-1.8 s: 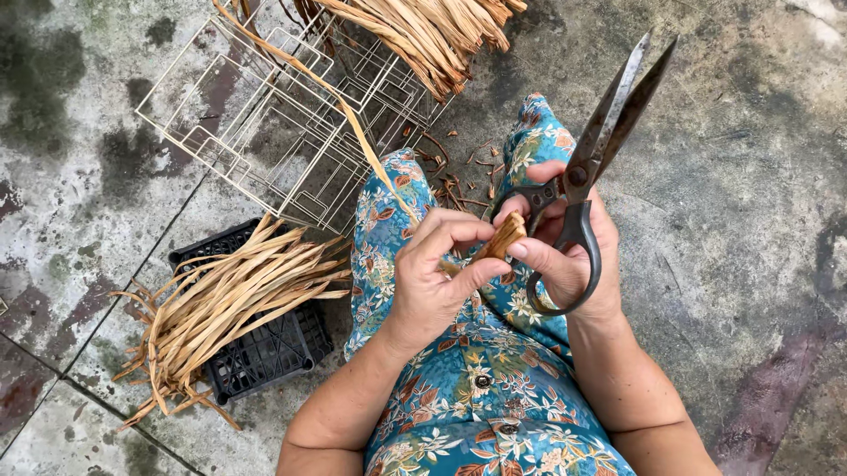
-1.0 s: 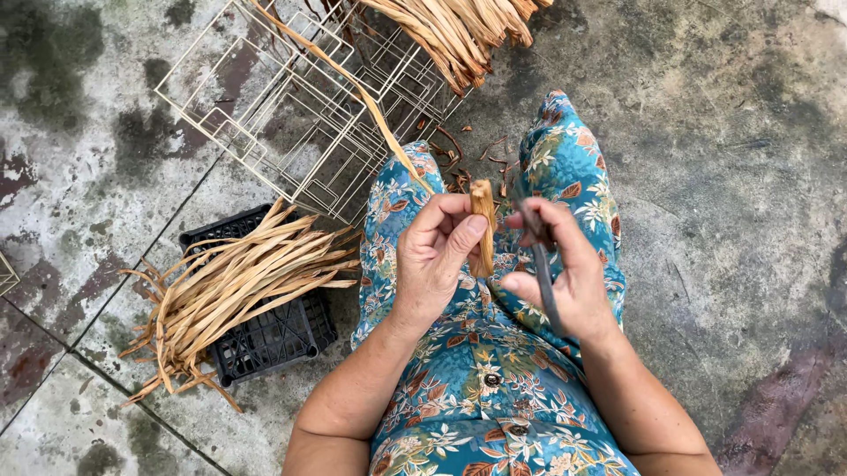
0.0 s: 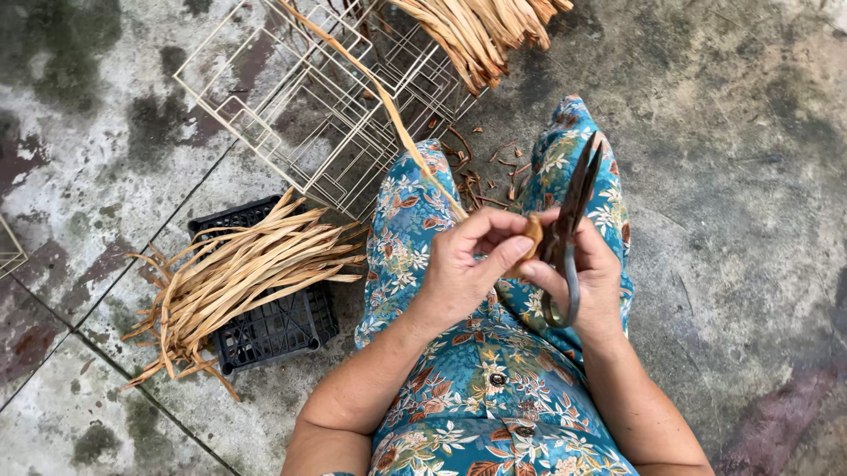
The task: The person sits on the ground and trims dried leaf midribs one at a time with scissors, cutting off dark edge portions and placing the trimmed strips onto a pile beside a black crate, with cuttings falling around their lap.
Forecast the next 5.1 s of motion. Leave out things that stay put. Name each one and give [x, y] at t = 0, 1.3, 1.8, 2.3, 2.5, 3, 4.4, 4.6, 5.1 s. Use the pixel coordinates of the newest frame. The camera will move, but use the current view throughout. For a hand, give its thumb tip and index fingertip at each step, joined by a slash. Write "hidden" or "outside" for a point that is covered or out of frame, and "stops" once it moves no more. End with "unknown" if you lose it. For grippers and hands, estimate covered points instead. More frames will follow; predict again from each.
large metal scissors with dark handles: [566, 231] [571, 232] [566, 220] [596, 197] [607, 186] [623, 176] [539, 151] [538, 149] [534, 146]
pale dried leaf strip: [414, 152] [429, 270] [469, 272] [484, 279] [457, 263] [351, 213] hidden hidden hidden
olive-tan dried leaf strip: hidden hidden hidden hidden hidden hidden hidden [380, 3] [390, 43]
left hand: [522, 241]/[523, 223] [418, 186]/[444, 170] [436, 239]/[458, 227] [483, 241]/[489, 210] [528, 293]/[539, 262] [325, 235]/[329, 227] [416, 39]/[415, 28] [422, 35]/[423, 20] [386, 41]/[380, 39]
right hand: [523, 269]/[545, 218] [584, 282]/[549, 218] [555, 264]/[545, 217] [610, 197]/[578, 190] [630, 187]/[589, 183] [644, 174]/[603, 182] [541, 152]/[519, 150] stops

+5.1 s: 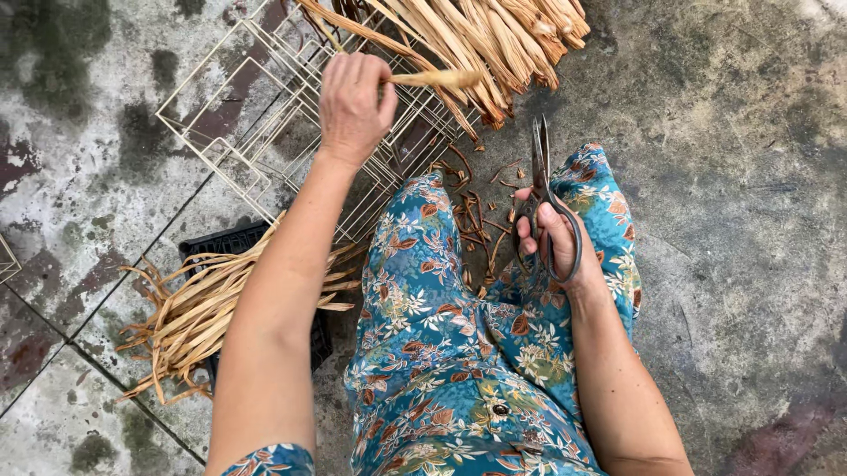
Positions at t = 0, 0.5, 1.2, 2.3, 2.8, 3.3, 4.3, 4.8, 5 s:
large metal scissors with dark handles: [541, 196] [553, 203] [609, 274] [597, 307] [585, 328] [604, 314] [529, 331] [538, 320] [651, 333]
olive-tan dried leaf strip: [394, 79] [354, 163] [528, 316] [511, 328] [506, 332] [516, 333] [497, 314] [516, 316] [540, 306]
left hand: [390, 77]/[384, 76] [357, 184]/[357, 176] [510, 344]/[505, 299] [501, 335]/[492, 320] [499, 337]/[497, 322] [505, 350]/[503, 321] [497, 313]/[489, 298] [496, 326]/[497, 315] [503, 304]/[517, 322]
right hand: [544, 203]/[520, 194] [534, 220]/[532, 190] [529, 319]/[571, 255] [517, 338]/[558, 287] [512, 340]/[550, 302] [523, 332]/[563, 293] [492, 374]/[525, 306] [508, 334]/[528, 296] [578, 344]/[605, 310]

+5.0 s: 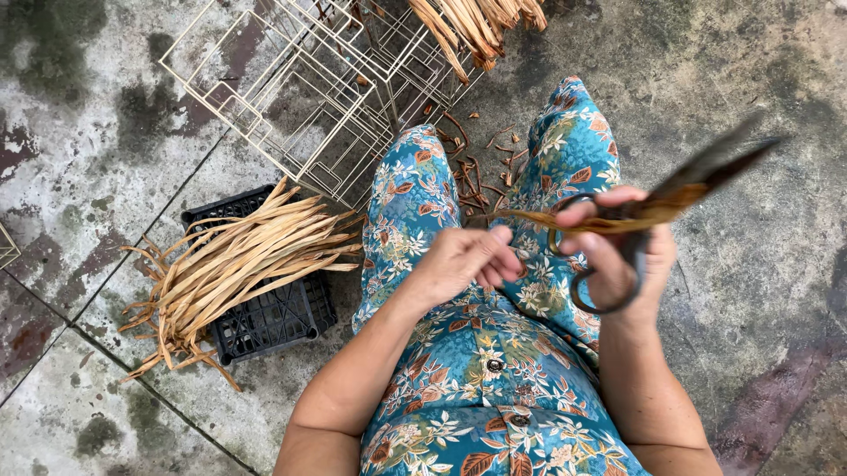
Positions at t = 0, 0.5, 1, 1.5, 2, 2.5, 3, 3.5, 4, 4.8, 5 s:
large metal scissors with dark handles: [642, 218] [719, 362] [561, 240] [567, 220] [596, 188] [635, 162] [592, 130] [555, 137] [548, 134] [542, 141] [544, 159]
olive-tan dried leaf strip: [536, 219] [518, 270] [467, 272] [465, 277] [465, 251] [374, 217] [38, 316] hidden hidden hidden hidden
brown dried leaf strip: hidden hidden hidden hidden hidden hidden hidden hidden hidden [225, 45] [336, 142]
left hand: [500, 227]/[515, 250] [402, 147]/[423, 136] [469, 208]/[492, 199] [473, 223]/[487, 213] [541, 290]/[547, 257] [371, 221]/[373, 214] [168, 252]/[149, 231] [362, 89]/[360, 75] [424, 35]/[429, 26] [253, 114]/[213, 96] [430, 142]/[431, 133]
right hand: [574, 240]/[597, 205] [719, 393]/[683, 373] [562, 291]/[546, 226] [551, 259]/[550, 221] [621, 187]/[578, 188] [669, 163]/[624, 179] [610, 133]/[583, 146] [563, 139]/[537, 140] [556, 142]/[527, 143] [533, 152]/[524, 137] [523, 187]/[525, 145]

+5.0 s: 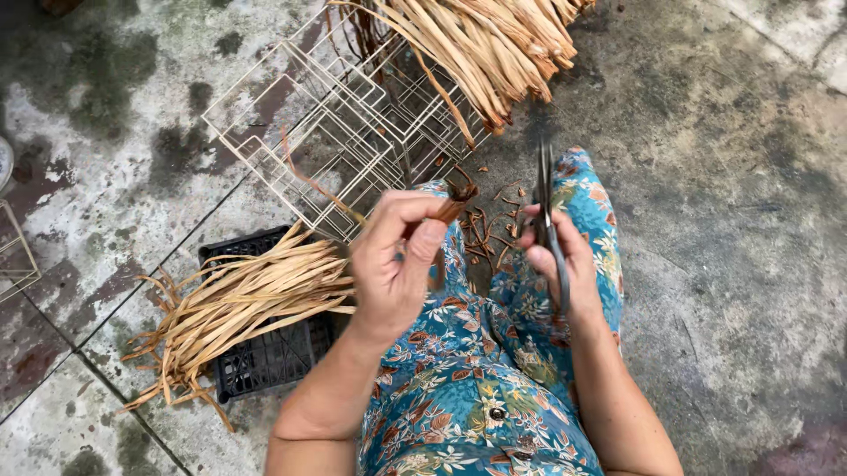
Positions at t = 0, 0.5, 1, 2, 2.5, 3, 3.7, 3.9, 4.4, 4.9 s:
large metal scissors with dark handles: [547, 227] [537, 284] [549, 275] [619, 262] [552, 289] [556, 274] [612, 238] [614, 223] [578, 198] [551, 201]
brown dried leaf strip: [355, 217] [409, 258] [408, 260] [458, 315] [468, 335] [478, 345] [365, 271] [128, 295] hidden hidden
left hand: [439, 221]/[440, 212] [516, 260]/[509, 251] [525, 261]/[514, 250] [382, 220]/[367, 216] [452, 238]/[460, 212] [471, 249]/[479, 220] [341, 255]/[346, 240] [82, 315]/[74, 292] [257, 277]/[224, 243] [467, 160]/[461, 123]
right hand: [526, 253]/[529, 211] [507, 332]/[529, 250] [523, 318]/[530, 268] [574, 304]/[578, 261] [531, 314]/[530, 267] [534, 303]/[537, 277] [589, 258]/[589, 241] [593, 238]/[596, 227] [558, 212]/[558, 199] [533, 217]/[532, 201]

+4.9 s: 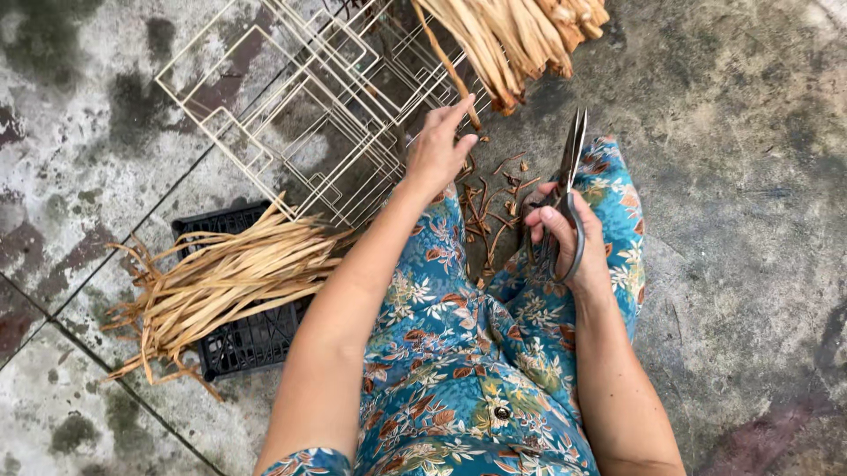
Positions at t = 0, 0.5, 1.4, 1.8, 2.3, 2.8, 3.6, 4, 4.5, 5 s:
large metal scissors with dark handles: [564, 192] [555, 195] [555, 193] [564, 220] [546, 312] [554, 302] [656, 273] [662, 273] [737, 273] [740, 268]
long dried leaf strip with orange end: [446, 63] [391, 61] [324, 244] [447, 199] [438, 222] [441, 237] [449, 240] [449, 233] [445, 237] [431, 267]
left hand: [474, 138]/[471, 95] [410, 125]/[413, 97] [188, 344]/[134, 292] [466, 268]/[478, 247] [514, 284]/[508, 262] [539, 299]/[535, 277] [458, 232]/[434, 204] [430, 209]/[436, 186] [307, 192]/[321, 177] [204, 206]/[211, 181]
right hand: [543, 209]/[543, 190] [534, 209]/[536, 189] [534, 203]/[534, 183] [539, 236]/[543, 206] [511, 359]/[541, 273] [524, 348]/[538, 283] [606, 292]/[623, 249] [616, 290]/[633, 248] [688, 274]/[713, 247] [690, 268]/[717, 241]

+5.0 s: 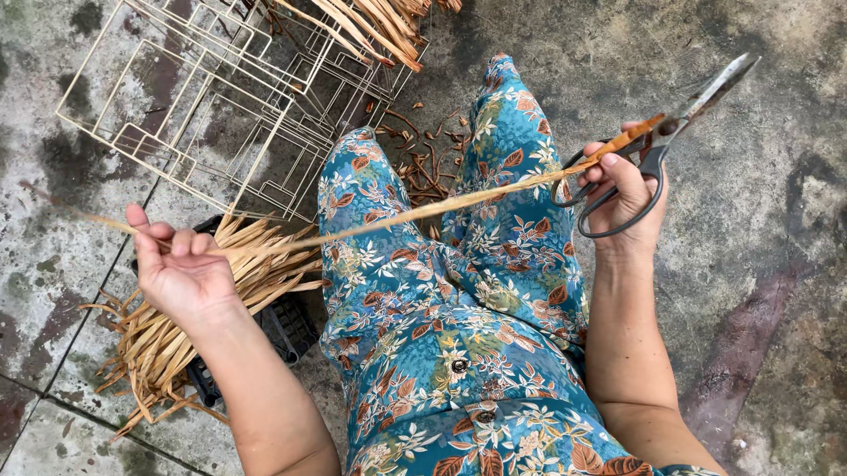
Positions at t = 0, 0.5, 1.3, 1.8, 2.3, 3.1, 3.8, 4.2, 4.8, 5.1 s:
large metal scissors with dark handles: [655, 143] [663, 139] [649, 149] [602, 151] [572, 159] [499, 215] [502, 190] [491, 210] [483, 217] [482, 212]
long dried leaf strip with orange end: [364, 229] [336, 265] [343, 292] [372, 296] [332, 293] [330, 293] [327, 293] [335, 293] stops
left hand: [126, 234]/[128, 209] [116, 247]/[117, 221] [214, 206]/[225, 186] [334, 204]/[321, 177] [438, 208]/[451, 200] [426, 208]/[446, 204] [439, 210]/[438, 190] [446, 193]/[454, 183] [462, 207]/[461, 204] [466, 211]/[465, 204]
right hand: [610, 157]/[629, 126] [612, 164]/[635, 126] [599, 183]/[619, 145] [564, 174]/[572, 139] [539, 182]/[540, 149] [482, 251]/[476, 201] [481, 228]/[486, 186] [463, 242]/[472, 183] [457, 244]/[468, 192] [466, 245]/[467, 202]

